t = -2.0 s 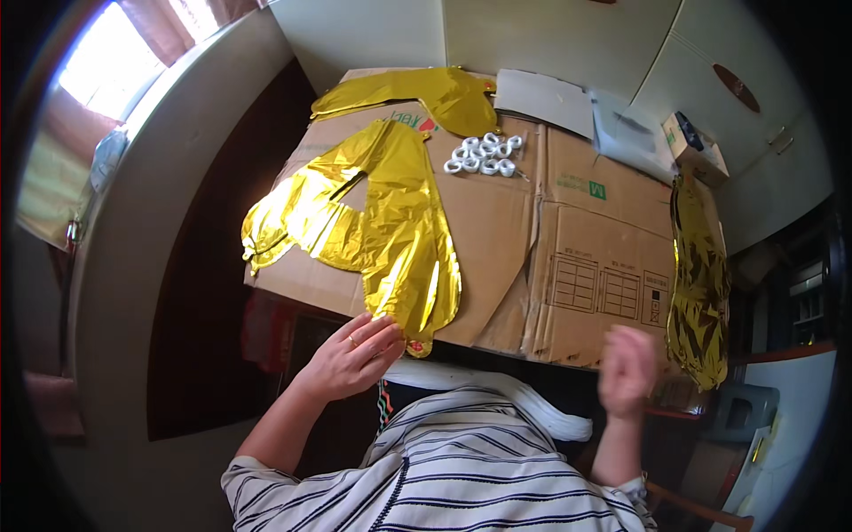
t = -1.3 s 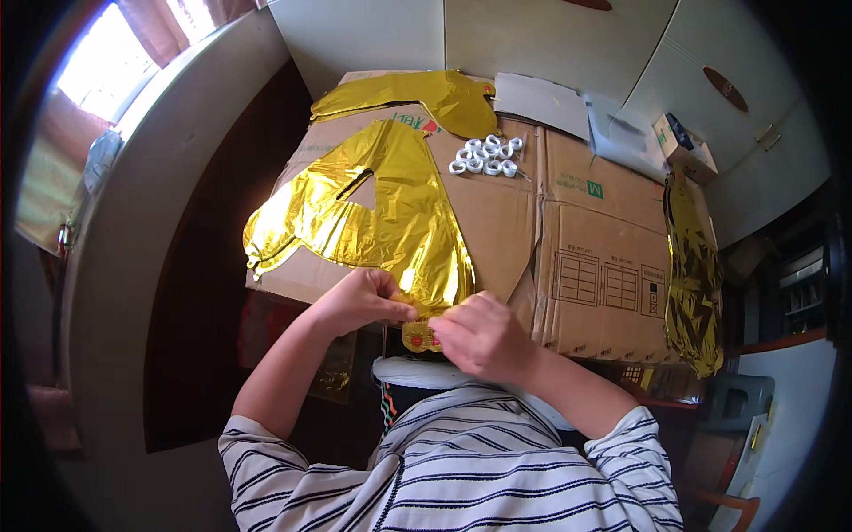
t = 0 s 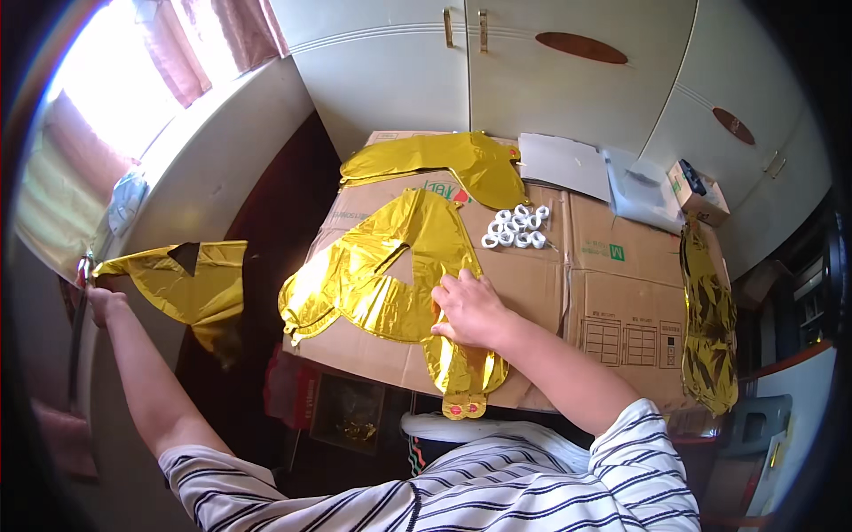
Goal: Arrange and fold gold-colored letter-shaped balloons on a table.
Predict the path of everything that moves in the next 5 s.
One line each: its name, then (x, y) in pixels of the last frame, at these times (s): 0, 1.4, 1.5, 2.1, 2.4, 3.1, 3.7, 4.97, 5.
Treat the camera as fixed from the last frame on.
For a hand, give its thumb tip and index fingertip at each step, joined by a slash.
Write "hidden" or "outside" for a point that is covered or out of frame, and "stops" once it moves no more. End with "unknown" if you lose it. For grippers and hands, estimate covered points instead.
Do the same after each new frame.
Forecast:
gold foil letter A balloon: (193, 286) (564, 337) (564, 342) (577, 364) (569, 364) (581, 380) (574, 385) (578, 373) (578, 374)
left hand: (91, 278)/(96, 277) (516, 322)/(488, 274) (506, 339)/(493, 287) (530, 356)/(515, 313) (547, 297)/(533, 269) (543, 352)/(549, 347) (543, 341)/(554, 338) (555, 308)/(565, 300) (555, 304)/(564, 296)
right hand: (438, 332)/(443, 301) (624, 350)/(630, 342) (628, 349)/(632, 344) (584, 288)/(586, 279) (587, 295)/(588, 288) (615, 358)/(613, 331) (576, 339)/(566, 324) (602, 298)/(589, 297) (605, 295)/(592, 294)

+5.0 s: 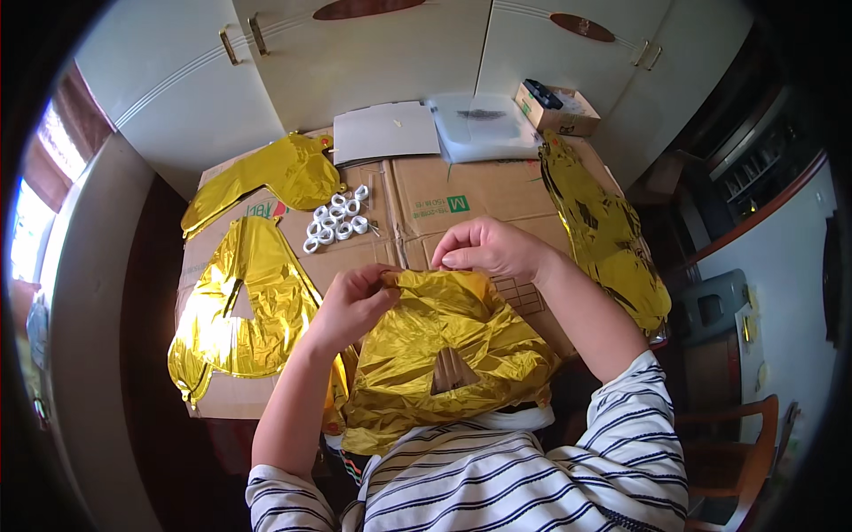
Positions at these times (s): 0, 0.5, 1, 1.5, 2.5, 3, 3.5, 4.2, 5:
gold foil letter A balloon: (446, 356) (453, 353) (455, 349) (454, 350) (455, 349) (454, 352) (454, 350) (636, 426) (620, 466)
left hand: (395, 290)/(406, 276) (409, 287)/(426, 266) (408, 281)/(419, 261) (412, 287)/(422, 261) (406, 282)/(421, 270) (406, 283)/(421, 264) (412, 285)/(426, 267) (308, 303)/(313, 278) (267, 301)/(268, 281)
right hand: (446, 264)/(433, 266) (452, 271)/(444, 275) (458, 238)/(450, 244) (457, 242)/(455, 248) (462, 274)/(449, 255) (466, 248)/(453, 251) (464, 278)/(463, 272) (689, 422)/(687, 424) (662, 493)/(658, 500)

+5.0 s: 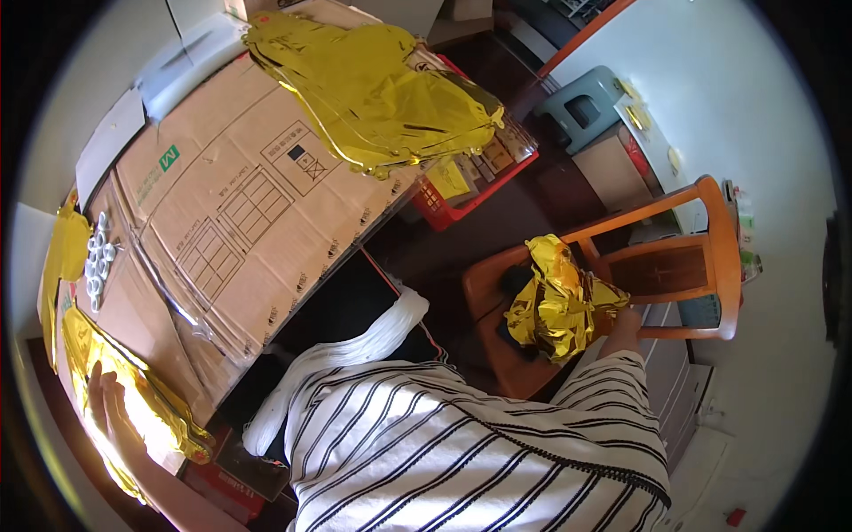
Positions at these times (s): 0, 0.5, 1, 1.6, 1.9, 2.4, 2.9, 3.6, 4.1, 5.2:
gold foil letter A balloon: (559, 299) (555, 302) (553, 300) (558, 293) (569, 294) (575, 297) (577, 311) (576, 308) (576, 309) hidden
left hand: (103, 383)/(98, 363) (114, 400)/(103, 380) (106, 412)/(98, 396) (106, 419)/(100, 402) (103, 417)/(98, 399) (97, 403)/(95, 389) (105, 405)/(99, 388) (106, 413)/(100, 398) (109, 423)/(103, 408) unknown
right hand: (622, 309)/(622, 317) (609, 299)/(610, 305) (578, 319)/(584, 321) (515, 296)/(532, 292) (549, 300)/(553, 300) (581, 327)/(583, 325) (573, 324)/(574, 328) (549, 313)/(567, 313) (542, 319)/(548, 313) (151, 369)/(143, 352)

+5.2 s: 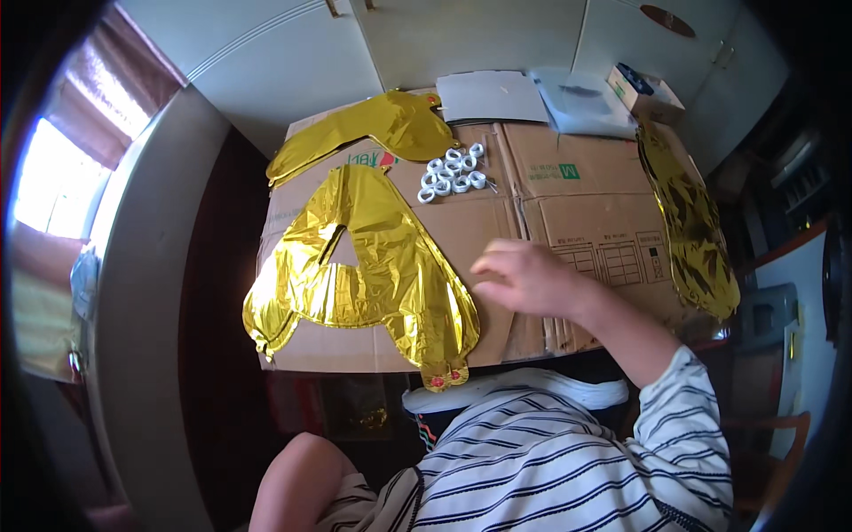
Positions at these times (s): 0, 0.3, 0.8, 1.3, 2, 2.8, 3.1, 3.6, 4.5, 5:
left hand: outside outside (437, 334)/(432, 326) (424, 305)/(425, 298) (426, 311)/(406, 310) (360, 274)/(367, 277) (304, 279)/(307, 279) (293, 259)/(294, 251) (389, 201)/(376, 198) (389, 201)/(369, 197)
right hand: (482, 291)/(481, 274) (453, 328)/(439, 300) (468, 314)/(458, 298) (456, 328)/(458, 320) (454, 312)/(455, 291) (439, 302)/(433, 285) (427, 301)/(435, 286) (396, 246)/(399, 225) (393, 253)/(392, 228) (393, 254)/(387, 224)

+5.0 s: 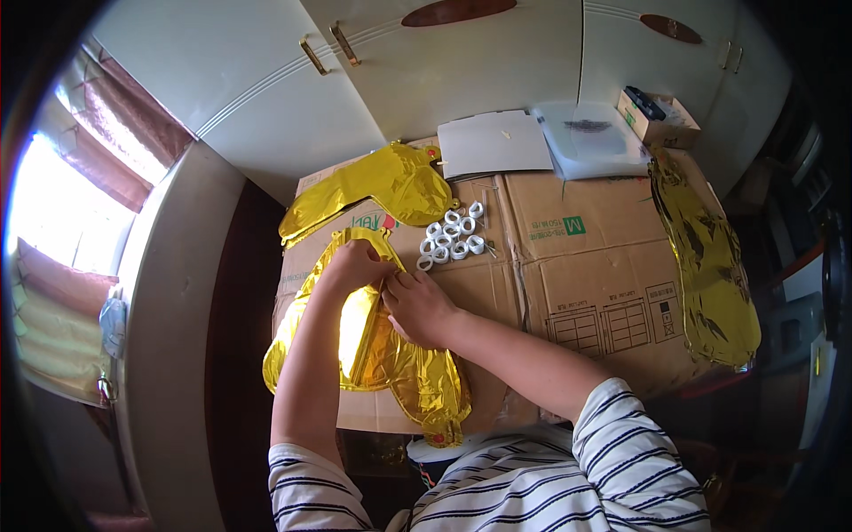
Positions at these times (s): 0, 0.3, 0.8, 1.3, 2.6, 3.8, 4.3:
gold foil letter A balloon: (362, 313) (358, 315) (344, 324) (323, 329) (335, 324) (345, 322) (361, 311)
left hand: (390, 267)/(372, 262) (388, 290)/(360, 283) (327, 327)/(321, 309) (366, 369)/(359, 359) (324, 350)/(316, 344) (388, 297)/(370, 258) (395, 278)/(380, 273)
right hand: (396, 320)/(390, 290) (396, 319)/(395, 296) (397, 316)/(381, 271) (361, 292)/(369, 284) (363, 371)/(365, 362) (406, 337)/(401, 311) (404, 338)/(408, 325)

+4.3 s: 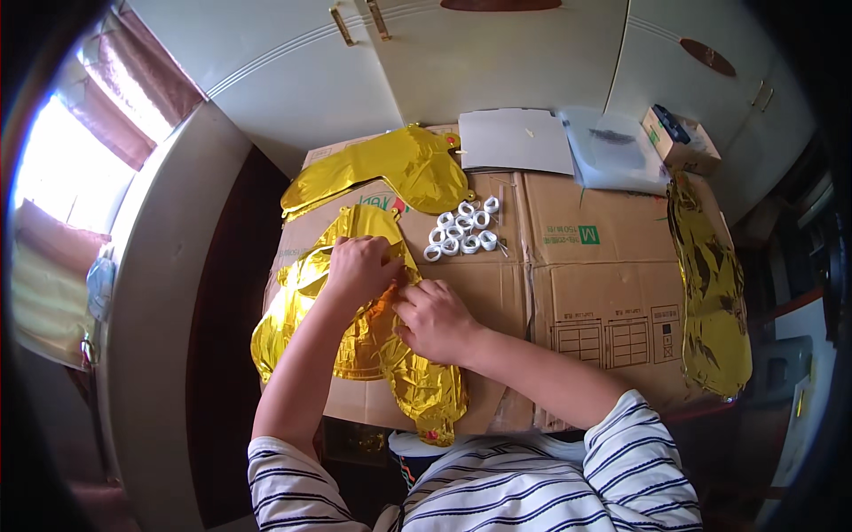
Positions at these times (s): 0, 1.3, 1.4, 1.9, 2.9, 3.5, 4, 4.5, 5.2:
gold foil letter A balloon: (359, 295) (361, 310) stops
left hand: (399, 265)/(383, 257) (370, 255)/(371, 239) (371, 254)/(373, 232) (370, 251)/(371, 232) (356, 245)/(354, 233) (356, 243)/(352, 235) (353, 240)/(347, 235) (350, 234)/(348, 215) (343, 223)/(341, 219)
right hand: (402, 328)/(408, 314) (381, 255)/(385, 244) (383, 257)/(383, 244) (379, 258)/(381, 244) (376, 262)/(377, 253) (374, 262)/(374, 256) (377, 263)/(377, 253) (368, 248)/(376, 229) (373, 244)/(370, 224)

